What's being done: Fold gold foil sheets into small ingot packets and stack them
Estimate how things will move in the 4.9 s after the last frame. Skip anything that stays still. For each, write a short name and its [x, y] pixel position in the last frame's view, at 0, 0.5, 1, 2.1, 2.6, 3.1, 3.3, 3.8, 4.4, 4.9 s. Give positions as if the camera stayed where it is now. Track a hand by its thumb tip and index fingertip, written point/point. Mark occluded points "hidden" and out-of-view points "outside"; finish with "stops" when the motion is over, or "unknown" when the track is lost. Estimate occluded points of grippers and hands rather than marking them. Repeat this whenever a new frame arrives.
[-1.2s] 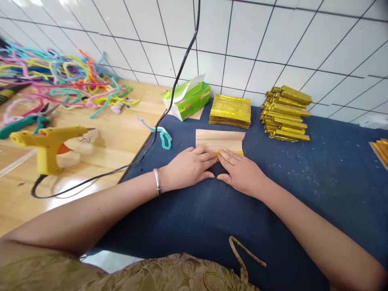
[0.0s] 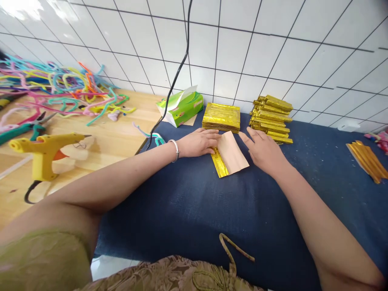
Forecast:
gold foil sheet with tan paper backing: [229, 154] [213, 159] [211, 160] [211, 154] [211, 154] [214, 165] stops
left hand: [215, 152]/[216, 149] [214, 148]/[214, 149] [196, 168]/[202, 166] [197, 159]/[199, 158] [198, 162]/[203, 161] [205, 184]/[212, 175] [205, 180]/[211, 173] [211, 182]/[219, 159] [211, 181]/[220, 161] [210, 184]/[220, 162]
right hand: [250, 146]/[240, 134] [225, 167]/[226, 170] [231, 163]/[226, 164] [226, 154]/[225, 152] [224, 162]/[219, 159] [224, 161]/[223, 153] [221, 166]/[220, 151] [221, 172]/[220, 150] [221, 174]/[219, 150] [223, 181]/[219, 149]

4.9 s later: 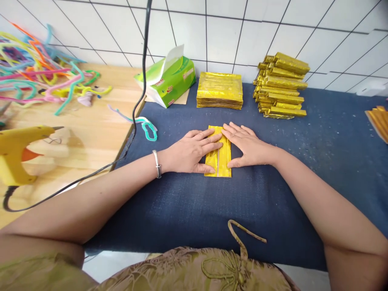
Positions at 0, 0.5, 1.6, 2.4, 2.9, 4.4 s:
gold foil sheet with tan paper backing: [218, 152] [218, 152] [211, 143] [210, 142] [210, 141] [211, 137]
left hand: [214, 171]/[223, 145] [213, 180]/[223, 145] [206, 168]/[215, 136] [200, 172]/[215, 140] [201, 172]/[214, 143] [205, 152]/[207, 150]
right hand: [229, 166]/[222, 130] [229, 172]/[222, 131] [225, 162]/[216, 144] [223, 160]/[213, 148] [222, 158]/[219, 158] [223, 152]/[222, 152]

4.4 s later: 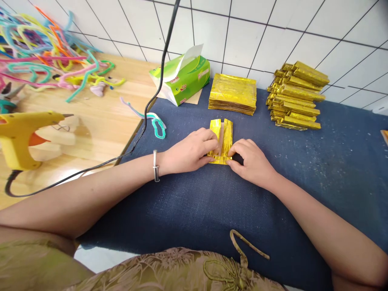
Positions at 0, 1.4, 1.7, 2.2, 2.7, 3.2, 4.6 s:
gold foil sheet with tan paper backing: [221, 142] [228, 153] [224, 157] [228, 159] [222, 156] [219, 155] [220, 144]
left hand: [214, 157]/[216, 155] [214, 149]/[213, 142] [212, 149]/[220, 138] [215, 149]/[222, 142] [211, 153]/[219, 140] [209, 149]/[218, 136] [214, 159]/[213, 160]
right hand: [232, 159]/[231, 159] [237, 160]/[242, 158] [225, 189]/[232, 193] [228, 157]/[225, 138] [234, 155]/[228, 139] [235, 168]/[224, 148] [230, 159]/[232, 162]

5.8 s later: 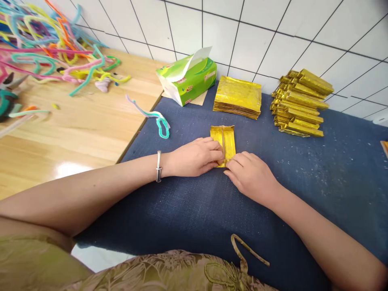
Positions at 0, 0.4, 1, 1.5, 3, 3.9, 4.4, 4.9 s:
gold foil sheet with tan paper backing: [223, 146] [224, 147] [227, 142] [231, 145] [233, 143] stops
left hand: [219, 164]/[221, 165] [217, 154]/[221, 152] [211, 145]/[223, 132] [209, 148]/[225, 143] [216, 146]/[217, 145] [219, 141]/[217, 145] [219, 141]/[216, 144] [217, 141]/[213, 142]
right hand: [228, 172]/[231, 171] [228, 171]/[231, 169] [245, 155]/[241, 155] [248, 163]/[247, 151] [247, 155]/[245, 154] [246, 152]/[249, 158] stops

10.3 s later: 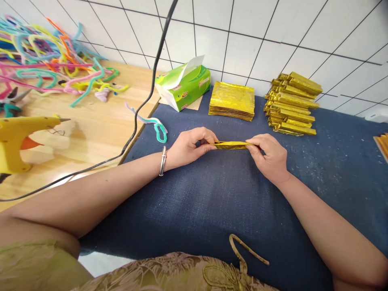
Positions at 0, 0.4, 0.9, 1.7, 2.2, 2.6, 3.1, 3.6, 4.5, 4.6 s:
gold foil sheet with tan paper backing: [232, 145] [233, 146] [230, 144] [232, 146] [228, 147] [230, 148] [226, 150] stops
left hand: [215, 147]/[212, 147] [215, 150]/[213, 152] [213, 147]/[210, 148] [212, 147]/[211, 148] [213, 147]/[211, 141] [211, 146]/[227, 145] [210, 147]/[213, 151] [212, 153]/[211, 156] [213, 160]/[224, 156] [214, 162]/[224, 156]
right hand: [251, 146]/[245, 144] [250, 146]/[246, 143] [249, 148]/[247, 148] [247, 148]/[250, 139] [246, 149]/[243, 149] [245, 150]/[243, 151] [243, 155]/[241, 159] [241, 159]/[239, 162] [236, 164]/[227, 155] [237, 164]/[228, 154]

